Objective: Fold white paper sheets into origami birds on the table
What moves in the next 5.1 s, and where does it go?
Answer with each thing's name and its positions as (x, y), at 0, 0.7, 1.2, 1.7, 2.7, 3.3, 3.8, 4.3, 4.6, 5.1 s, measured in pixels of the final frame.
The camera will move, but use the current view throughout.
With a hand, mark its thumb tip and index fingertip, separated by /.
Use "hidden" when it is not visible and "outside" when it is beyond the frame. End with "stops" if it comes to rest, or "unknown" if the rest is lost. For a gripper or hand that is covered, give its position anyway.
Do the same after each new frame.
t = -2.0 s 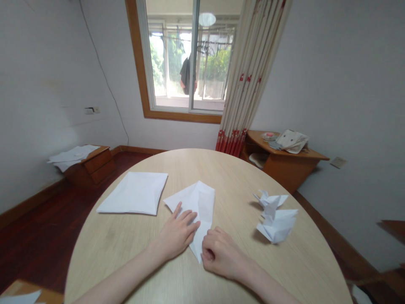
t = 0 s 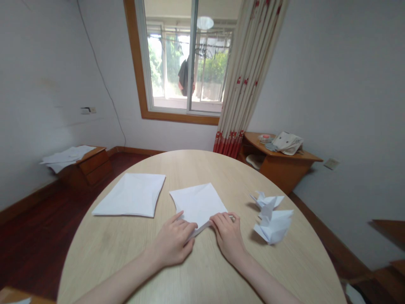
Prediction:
white origami paper sheet: (199, 209) (202, 209) (203, 213) (203, 214) (200, 214) (201, 214) (202, 213) stops
left hand: (192, 237)/(197, 232) (190, 223)/(191, 207) (187, 219)/(190, 204) (190, 221)/(181, 196) (188, 223)/(179, 196) (187, 225)/(181, 196) (188, 221)/(186, 196) stops
right hand: (213, 220)/(210, 225) (210, 222)/(208, 229) (204, 234)/(199, 235) (205, 236)/(202, 235) (200, 245)/(193, 234) (201, 245)/(194, 234) (200, 238)/(194, 233) (206, 241)/(188, 235) (209, 244)/(191, 240) (212, 255)/(201, 253)

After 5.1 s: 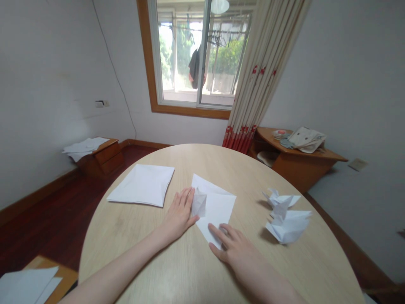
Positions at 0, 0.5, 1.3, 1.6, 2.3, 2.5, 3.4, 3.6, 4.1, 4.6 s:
white origami paper sheet: (213, 209) (213, 208) (208, 207) (207, 206) (207, 211) (206, 214) (207, 214) (207, 214) (206, 219) (206, 220)
left hand: (197, 213)/(197, 190) (197, 213)/(196, 189) (184, 204)/(189, 200) (182, 196)/(180, 214) (185, 201)/(185, 198) (185, 204)/(185, 199) (182, 206)/(186, 182) (181, 204)/(174, 175) (182, 199)/(178, 178) (186, 202)/(187, 200)
right hand: (219, 249)/(208, 245) (219, 241)/(209, 245) (222, 216)/(214, 207) (229, 216)/(219, 205) (229, 210)/(223, 204) (231, 208)/(225, 203) (231, 212)/(242, 188) (233, 212)/(245, 189) (236, 208)/(245, 189) (236, 215)/(227, 202)

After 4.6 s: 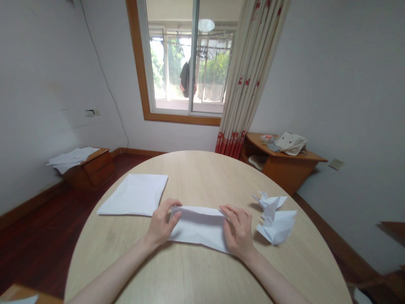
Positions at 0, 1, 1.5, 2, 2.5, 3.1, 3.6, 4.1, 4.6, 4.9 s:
left hand: (179, 210)/(181, 208) (189, 224)/(194, 217) (194, 228)/(197, 216) (196, 230)/(202, 216) (197, 231)/(198, 213) (195, 237)/(195, 213) (191, 248)/(196, 216) (190, 249)/(197, 217) (190, 245)/(196, 221) (192, 234)/(194, 226)
right hand: (228, 219)/(219, 207) (213, 223)/(208, 217) (209, 231)/(202, 217) (204, 231)/(202, 214) (204, 232)/(201, 213) (204, 232)/(211, 208) (207, 237)/(206, 212) (205, 248)/(202, 218) (204, 255)/(202, 219) (204, 259)/(202, 222)

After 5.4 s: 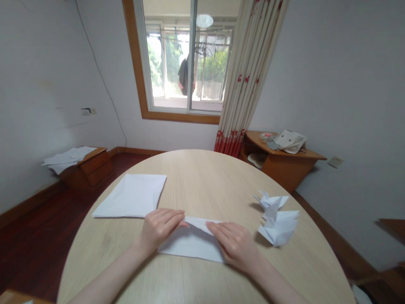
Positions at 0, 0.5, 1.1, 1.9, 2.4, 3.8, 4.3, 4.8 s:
white origami paper sheet: (196, 236) (198, 235) (198, 233) (199, 232) (203, 232) (200, 239) (201, 240) (203, 247)
left hand: (188, 224)/(185, 218) (176, 208)/(176, 196) (176, 205)/(172, 192) (189, 225)/(195, 215) (190, 230)/(196, 223) (190, 233)/(190, 231) (190, 234)/(187, 209) (190, 239)/(191, 203)
right hand: (218, 235)/(205, 225) (227, 230)/(213, 212) (224, 234)/(207, 222) (208, 237)/(199, 230) (211, 231)/(203, 224) (213, 230)/(207, 218) (214, 230)/(214, 203) (213, 237)/(215, 203)

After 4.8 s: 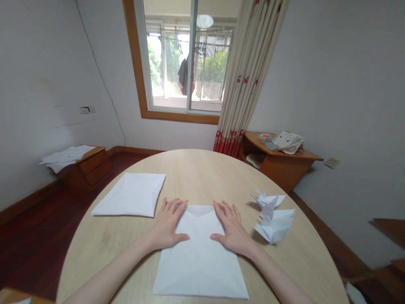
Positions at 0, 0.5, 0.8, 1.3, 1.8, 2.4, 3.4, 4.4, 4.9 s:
white origami paper sheet: (201, 245) (199, 244) (199, 243) (199, 241) (198, 238) (194, 239) (196, 236) (200, 231) (200, 232)
left hand: (188, 237)/(189, 201) (188, 231)/(191, 199) (185, 233)/(190, 200) (176, 222)/(190, 200) (175, 213)/(189, 199) (173, 209)/(187, 200) (176, 209)/(183, 213) (189, 231)/(193, 226) (193, 236)/(195, 233)
right hand: (211, 235)/(213, 202) (211, 226)/(215, 199) (213, 225)/(213, 199) (217, 223)/(213, 200) (225, 215)/(215, 197) (214, 218)/(217, 195) (212, 219)/(212, 199) (213, 229)/(206, 221) (208, 234)/(198, 220)

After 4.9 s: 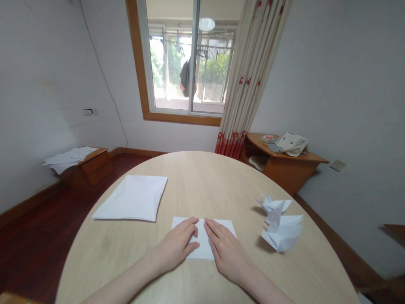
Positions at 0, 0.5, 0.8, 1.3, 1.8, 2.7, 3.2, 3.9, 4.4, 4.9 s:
white origami paper sheet: (203, 238) (202, 237) (202, 237) (201, 233) (201, 224) (202, 221) (203, 224) (206, 230) stops
left hand: (196, 242)/(198, 239) (196, 248)/(200, 222) (191, 265)/(198, 222) (186, 249)/(196, 234) (175, 221)/(192, 213) (183, 216)/(187, 206) (193, 229)/(184, 218) (181, 221)/(188, 228) (197, 233)/(197, 221) (173, 232)/(197, 219)
right hand: (212, 240)/(202, 225) (208, 240)/(206, 218) (208, 241)/(204, 219) (204, 253)/(203, 222) (221, 246)/(206, 220) (228, 223)/(221, 209) (227, 224)/(220, 209) (232, 231)/(220, 212) (232, 232)/(221, 214) (229, 230)/(228, 212)

